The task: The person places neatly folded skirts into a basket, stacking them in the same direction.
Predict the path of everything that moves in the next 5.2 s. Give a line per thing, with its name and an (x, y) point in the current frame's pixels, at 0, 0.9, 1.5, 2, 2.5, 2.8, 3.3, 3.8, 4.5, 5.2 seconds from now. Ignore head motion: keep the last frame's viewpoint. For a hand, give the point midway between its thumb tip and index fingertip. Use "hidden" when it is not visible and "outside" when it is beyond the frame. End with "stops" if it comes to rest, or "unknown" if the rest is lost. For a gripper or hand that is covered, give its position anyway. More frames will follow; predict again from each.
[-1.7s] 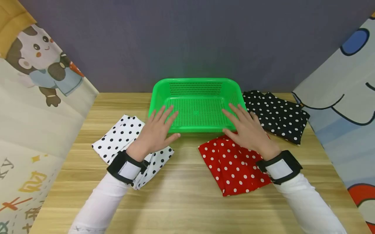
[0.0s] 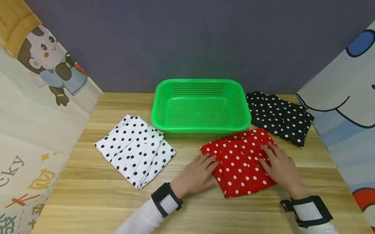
red polka-dot folded skirt: (242, 162) (228, 164) (217, 163) (210, 163) (202, 162) stops
white polka-dot folded skirt: (135, 150) (135, 150) (135, 150) (132, 149) (127, 148) (125, 147) stops
left hand: (219, 173) (205, 171) (194, 171) (186, 169) (178, 167) (175, 166) (173, 164) (171, 158) (172, 160) (174, 160)
right hand: (265, 156) (257, 164) (246, 167) (240, 168) (231, 167) (229, 168) (229, 165) (234, 158) stops

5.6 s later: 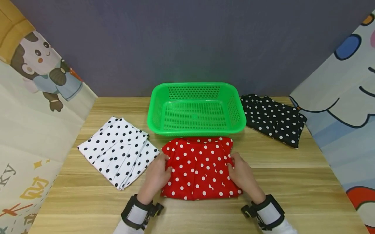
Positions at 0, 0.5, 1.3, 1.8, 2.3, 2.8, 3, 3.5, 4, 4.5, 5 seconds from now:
red polka-dot folded skirt: (199, 168) (200, 168) (200, 147) (200, 131) (200, 120) (199, 110) (199, 106) (198, 103) (198, 106) (197, 110) (196, 112)
left hand: (171, 165) (170, 167) (168, 146) (169, 127) (170, 115) (171, 103) (172, 100) (172, 100) (175, 104) stops
right hand: (232, 162) (235, 165) (236, 144) (235, 126) (233, 112) (232, 100) (231, 97) (227, 93) (225, 99) (223, 104) (219, 108)

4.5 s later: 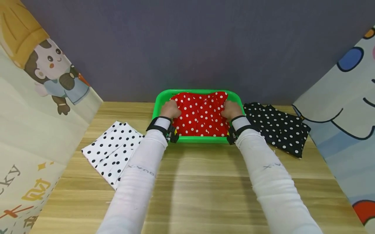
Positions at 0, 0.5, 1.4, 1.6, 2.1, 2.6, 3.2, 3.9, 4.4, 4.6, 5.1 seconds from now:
left hand: (179, 113) (179, 112) (181, 114) (182, 116) (181, 113) (175, 121) (156, 140) (137, 152) (121, 148) (117, 147) (114, 147)
right hand: (226, 111) (222, 115) (218, 115) (217, 115) (220, 113) (223, 122) (217, 145) (212, 163) (202, 167) (199, 170) (196, 174)

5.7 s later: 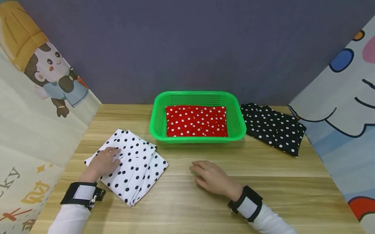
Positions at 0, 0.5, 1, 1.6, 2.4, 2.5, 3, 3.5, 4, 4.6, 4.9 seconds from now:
white polka-dot folded skirt: (128, 166) (138, 173) (147, 176) (159, 175) (168, 177) (170, 177) (177, 178) (183, 179) (190, 177) (197, 176) (200, 175)
left hand: (118, 156) (124, 162) (131, 168) (141, 171) (148, 177) (150, 178) (151, 180) (159, 183) (168, 183) (177, 183) (179, 183)
right hand: (193, 176) (189, 180) (181, 185) (184, 182) (193, 180) (195, 180) (202, 180) (208, 179) (215, 175) (221, 173) (224, 172)

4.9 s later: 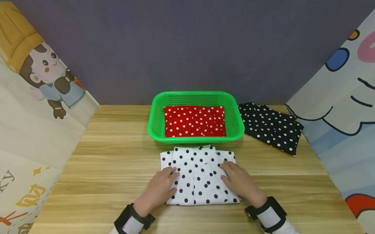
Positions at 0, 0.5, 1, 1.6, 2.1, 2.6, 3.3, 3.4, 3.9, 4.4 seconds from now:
white polka-dot folded skirt: (199, 175) (199, 176) (199, 176) (199, 175) (199, 175) (198, 178) (199, 176) (199, 175) (199, 166) (199, 155)
left hand: (178, 183) (177, 177) (170, 173) (170, 173) (170, 171) (169, 173) (169, 174) (168, 173) (167, 165) (168, 152)
right hand: (223, 172) (224, 170) (234, 167) (233, 170) (230, 168) (230, 169) (234, 171) (235, 171) (235, 163) (235, 151)

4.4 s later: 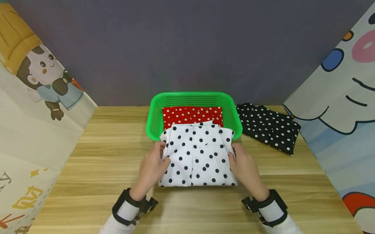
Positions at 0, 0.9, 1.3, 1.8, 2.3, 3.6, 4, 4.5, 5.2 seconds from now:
white polka-dot folded skirt: (197, 155) (197, 132) (196, 122) (196, 114) (196, 112) (195, 119) stops
left hand: (166, 152) (168, 126) (168, 115) (168, 106) (170, 105) (172, 112) (173, 112) (172, 117) (170, 117)
right hand: (233, 151) (230, 126) (228, 114) (226, 105) (223, 103) (219, 113) (217, 116) (216, 115) (230, 110)

